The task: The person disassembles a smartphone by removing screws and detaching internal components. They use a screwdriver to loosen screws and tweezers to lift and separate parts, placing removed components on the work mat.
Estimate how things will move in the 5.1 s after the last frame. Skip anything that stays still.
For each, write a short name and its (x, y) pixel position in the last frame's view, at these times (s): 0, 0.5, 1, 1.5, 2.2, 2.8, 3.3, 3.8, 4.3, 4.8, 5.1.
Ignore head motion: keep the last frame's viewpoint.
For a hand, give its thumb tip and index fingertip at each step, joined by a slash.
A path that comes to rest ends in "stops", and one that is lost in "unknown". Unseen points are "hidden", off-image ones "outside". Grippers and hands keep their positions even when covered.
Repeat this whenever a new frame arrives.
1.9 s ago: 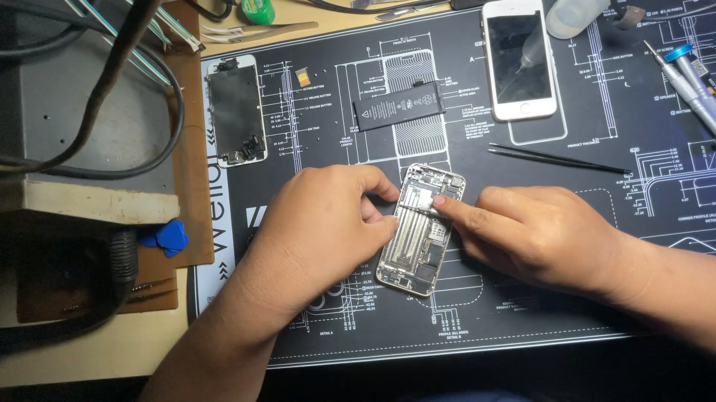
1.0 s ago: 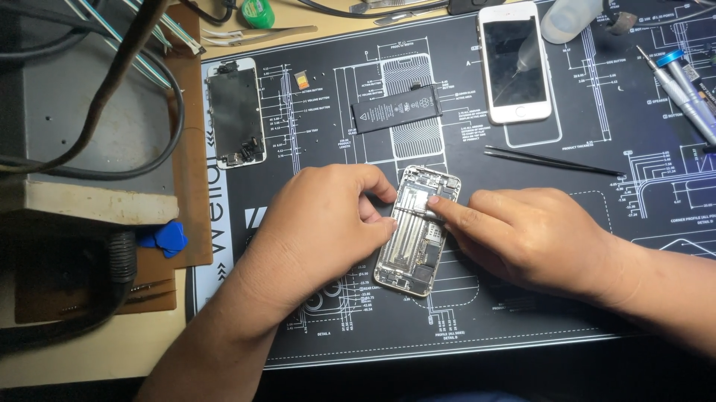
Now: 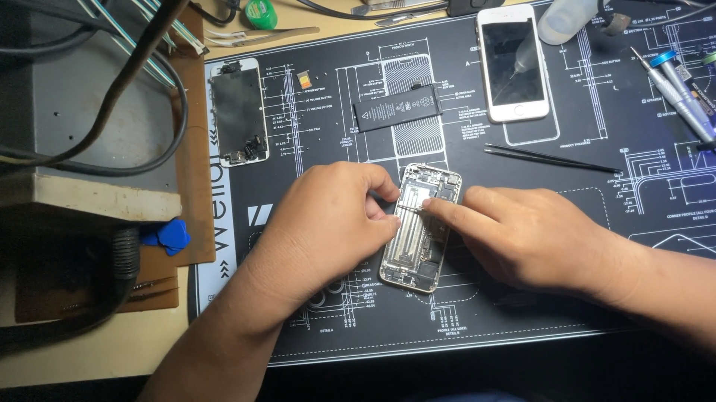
silver precision screwdriver: (443, 219) (447, 218) (447, 217) (447, 219) (445, 219) (453, 210) (453, 203) (454, 204) (487, 168) stops
left hand: (383, 218)/(397, 203) (385, 219)/(398, 206) (385, 219)/(397, 204) (386, 219)/(397, 206) (391, 219)/(395, 205) (359, 189)/(357, 190) (273, 161)/(281, 168) (285, 162)/(295, 162) (372, 190)/(374, 187) (381, 207)/(400, 204) (384, 203)/(400, 205)
right hand: (469, 231)/(433, 202) (458, 230)/(432, 195) (465, 225)/(436, 196) (461, 234)/(429, 205) (474, 233)/(438, 210) (476, 224)/(441, 199) (475, 221)/(443, 196) (475, 221)/(443, 196) (500, 179)/(480, 155) (504, 180)/(487, 173) (500, 181)/(484, 172)

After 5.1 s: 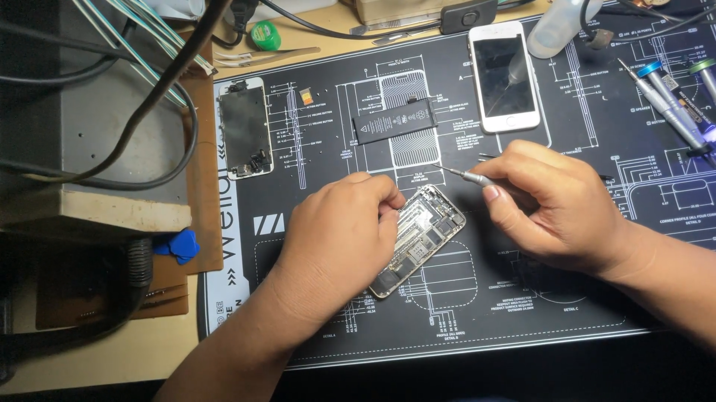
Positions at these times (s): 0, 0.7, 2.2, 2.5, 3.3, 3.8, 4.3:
opened phone chassis: (414, 240) (407, 238) (403, 252) (402, 253) (408, 254) stops
silver precision screwdriver: (481, 180) (477, 180) (494, 168) (468, 208) (445, 209) stops
left hand: (381, 211)/(396, 212) (388, 208)/(392, 212) (406, 209)/(405, 202) (398, 205)/(414, 200) (388, 210)/(404, 190) (392, 209)/(404, 191) (400, 209)/(408, 190)
right hand: (490, 189)/(476, 180) (489, 190)/(468, 184) (507, 182)/(488, 160) (488, 217)/(460, 202) (478, 223)/(445, 196) (465, 223)/(440, 193) (466, 218)/(439, 193)

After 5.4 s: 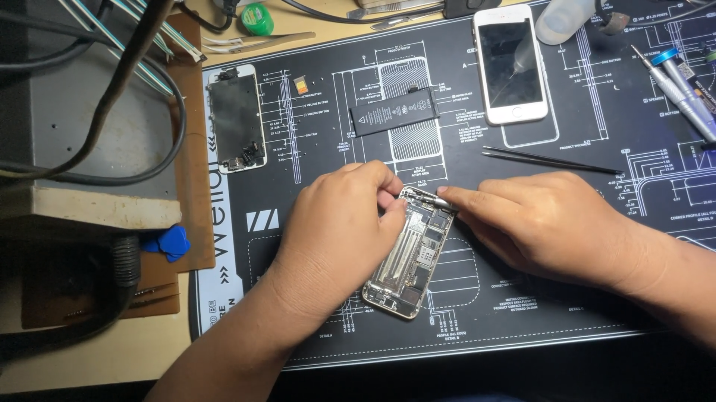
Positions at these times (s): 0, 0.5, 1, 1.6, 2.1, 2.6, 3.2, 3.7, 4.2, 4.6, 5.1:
opened phone chassis: (408, 252) (408, 253) (411, 253) (432, 246) (457, 246) (460, 240) (466, 237) stops
silver precision screwdriver: (445, 205) (447, 207) (466, 191) (473, 182) (468, 196) (467, 218) (492, 227) (484, 218) (459, 247) (451, 252) (450, 251)
left hand: (389, 202)/(393, 202) (398, 201)/(405, 195) (408, 208)/(414, 183) (410, 264)/(401, 194) (444, 268)/(386, 210) (437, 249)/(387, 224) (441, 263)/(439, 177) (410, 255)/(423, 203) (404, 264)/(418, 216) stops
right hand: (469, 215)/(447, 193) (472, 217)/(446, 194) (488, 207)/(466, 181) (488, 198)/(477, 174) (480, 211)/(468, 186) (489, 234)/(461, 205) (457, 289)/(484, 207) (503, 231)/(495, 209) (471, 251)/(448, 227) (467, 254)/(439, 234) (466, 252)/(439, 232)

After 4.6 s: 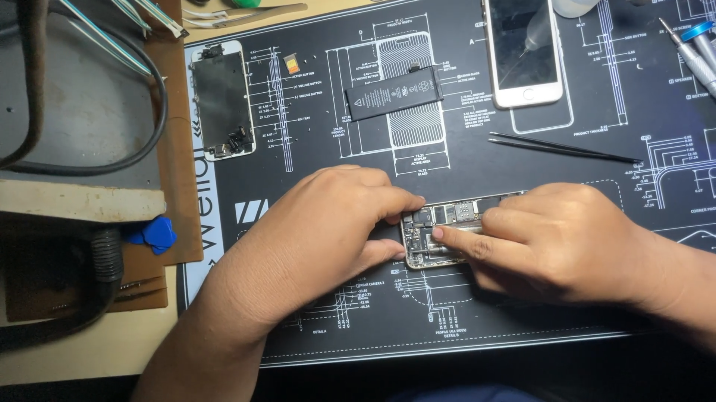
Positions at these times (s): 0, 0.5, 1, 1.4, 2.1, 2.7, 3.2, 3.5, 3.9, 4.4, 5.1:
right hand: (469, 250)/(440, 229) (469, 248)/(439, 226) (470, 252)/(440, 228) (470, 253)/(441, 230) (468, 252)/(440, 228) (470, 248)/(441, 232) (481, 252)/(438, 241) (466, 256)/(445, 237) (466, 259)/(447, 236) (461, 262)/(453, 234) (462, 261)/(453, 235)

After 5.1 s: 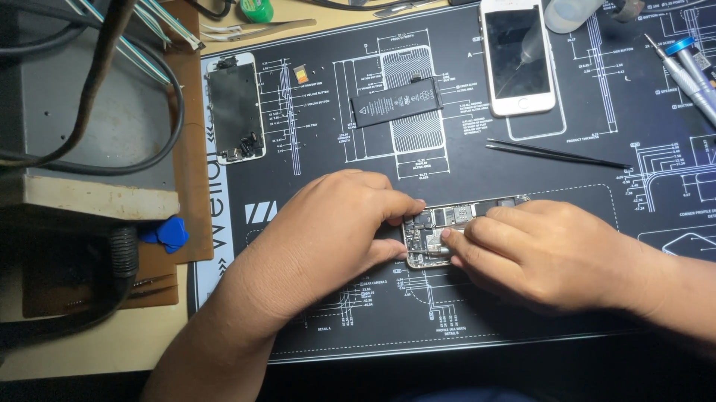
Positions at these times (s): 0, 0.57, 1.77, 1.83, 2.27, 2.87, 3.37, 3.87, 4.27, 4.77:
silver precision screwdriver: (450, 250) (449, 250) (451, 250) (451, 249) (454, 243) (469, 236) (475, 233) stops
left hand: (404, 253)/(422, 207) (404, 252)/(420, 206) (406, 252)/(421, 207) (405, 253)/(420, 205) (405, 251)/(403, 234) (324, 157)/(327, 152) (287, 132)/(293, 129) (254, 114)/(267, 109) (277, 133)/(283, 133) (272, 133)/(285, 123)
right hand: (461, 260)/(452, 235) (469, 254)/(448, 237) (480, 256)/(449, 236) (482, 256)/(449, 234) (471, 256)/(455, 227) (487, 249)/(469, 219) (491, 244)/(475, 214) stops

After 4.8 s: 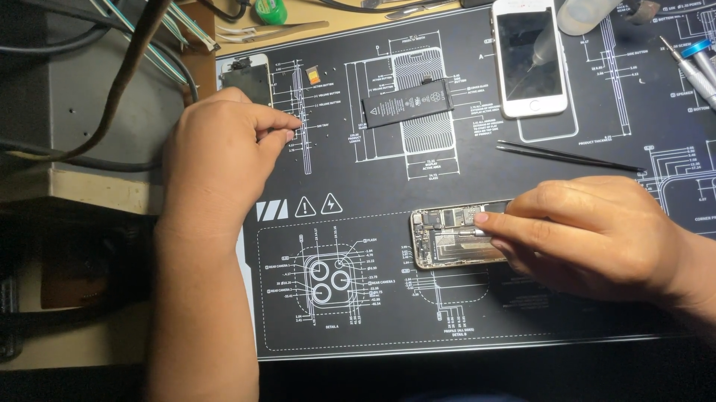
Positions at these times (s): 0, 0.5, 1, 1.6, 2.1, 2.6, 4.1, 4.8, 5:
silver precision screwdriver: (484, 232) (507, 215) (523, 199) (494, 197) (490, 196) (495, 197) (498, 197) (519, 226) (524, 225)
left hand: (283, 132)/(296, 122) (291, 112)/(305, 104) (414, 257)/(414, 258) (424, 269)/(412, 269) (421, 261)/(408, 263) (266, 134)/(267, 141) (287, 151)/(287, 144) (422, 278)/(416, 214) (424, 284)/(419, 215)
right hand: (498, 241)/(485, 215) (526, 226)/(509, 201) (541, 205)/(527, 182) (516, 207)/(496, 184) (511, 207)/(491, 184) (515, 208)/(495, 188) (518, 208)/(500, 188) (488, 269)/(523, 225) (489, 271)/(524, 227)

